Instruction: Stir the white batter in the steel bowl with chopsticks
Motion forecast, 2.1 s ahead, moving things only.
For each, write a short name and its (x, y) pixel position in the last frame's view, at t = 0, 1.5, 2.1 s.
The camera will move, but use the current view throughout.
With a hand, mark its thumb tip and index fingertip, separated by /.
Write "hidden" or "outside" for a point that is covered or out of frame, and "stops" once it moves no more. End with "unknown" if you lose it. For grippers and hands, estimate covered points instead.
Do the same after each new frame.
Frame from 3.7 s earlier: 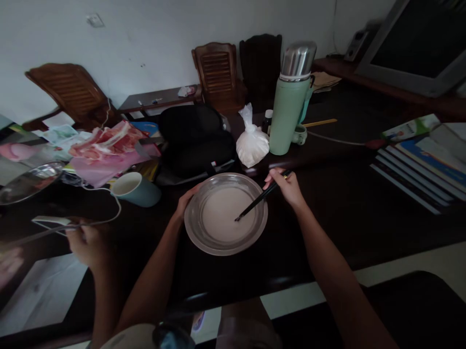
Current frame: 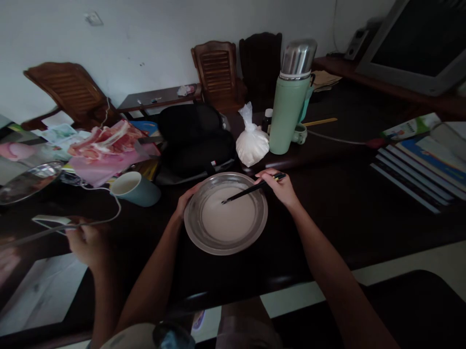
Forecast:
black chopsticks: (253, 188) (249, 199) (249, 193)
left hand: (203, 181)/(211, 180) (63, 220)/(130, 203) (62, 223)/(140, 209)

